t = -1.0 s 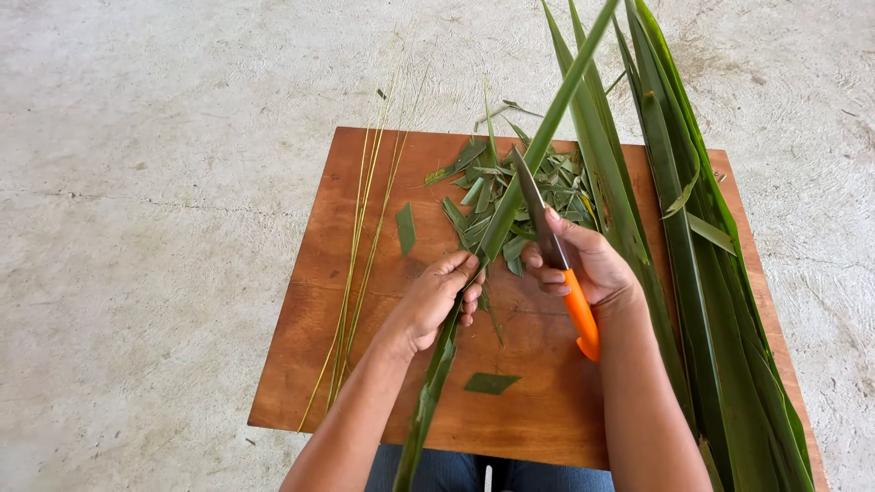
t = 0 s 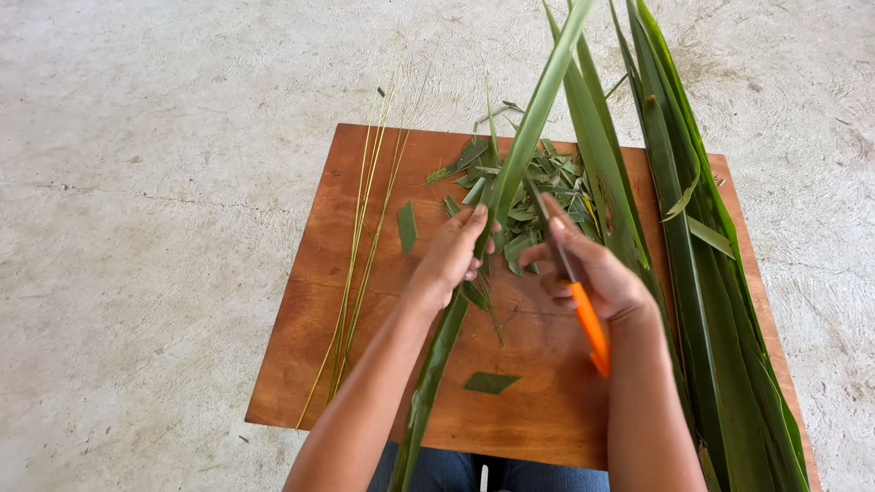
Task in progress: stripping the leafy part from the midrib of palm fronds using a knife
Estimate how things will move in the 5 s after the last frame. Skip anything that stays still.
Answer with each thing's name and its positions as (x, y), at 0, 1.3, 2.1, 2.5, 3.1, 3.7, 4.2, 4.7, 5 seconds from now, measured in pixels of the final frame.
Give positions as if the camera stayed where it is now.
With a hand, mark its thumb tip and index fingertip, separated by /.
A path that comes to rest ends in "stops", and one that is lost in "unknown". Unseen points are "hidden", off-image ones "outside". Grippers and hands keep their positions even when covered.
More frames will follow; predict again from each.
knife with orange handle: (571, 277) (537, 290) (560, 272) (538, 285) (559, 274) (536, 291) (560, 275) (544, 283) (567, 265)
long green palm leaf: (485, 232) (491, 241) (504, 246) (496, 236) (510, 240) (487, 253) (498, 250) (487, 254) (498, 264)
left hand: (487, 208)/(499, 232) (477, 234)/(486, 248) (502, 247)/(487, 274) (484, 233)/(491, 252) (497, 261)/(484, 280) (486, 236)/(492, 250) (498, 234)/(490, 253) (487, 221)/(496, 235) (504, 245)/(508, 267)
right hand: (560, 220)/(540, 201) (507, 241)/(487, 236) (556, 219)/(511, 203) (515, 234)/(495, 242) (554, 219)/(507, 207) (510, 243)/(486, 224) (553, 221)/(511, 210) (523, 231)/(505, 241) (566, 210)/(526, 206)

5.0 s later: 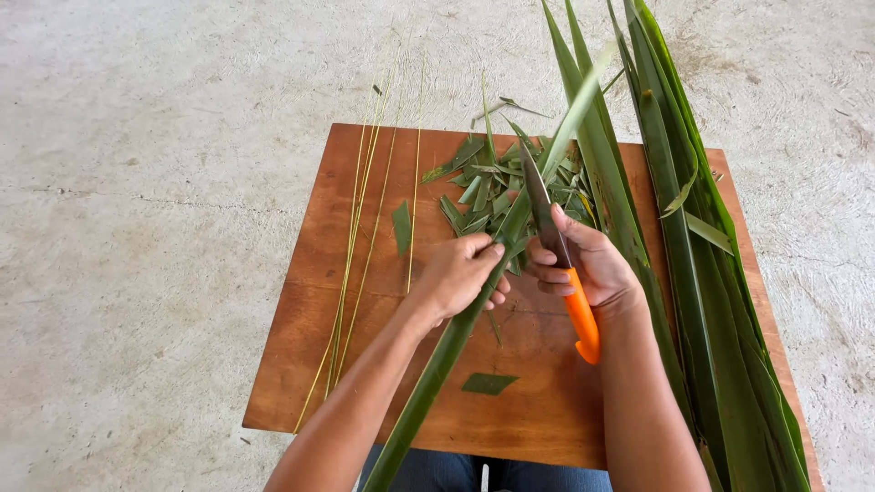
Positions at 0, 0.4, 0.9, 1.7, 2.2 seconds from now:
long green palm leaf: (495, 262) (497, 249) (504, 240) (494, 257) (519, 259)
left hand: (501, 243)/(505, 265) (506, 203)/(512, 212) (503, 223)/(516, 234) (522, 244)/(494, 260) (524, 247)/(524, 292)
right hand: (563, 206)/(522, 204) (553, 215)/(533, 237) (543, 225)/(511, 206) (549, 223)/(522, 217) (594, 219)/(537, 194)

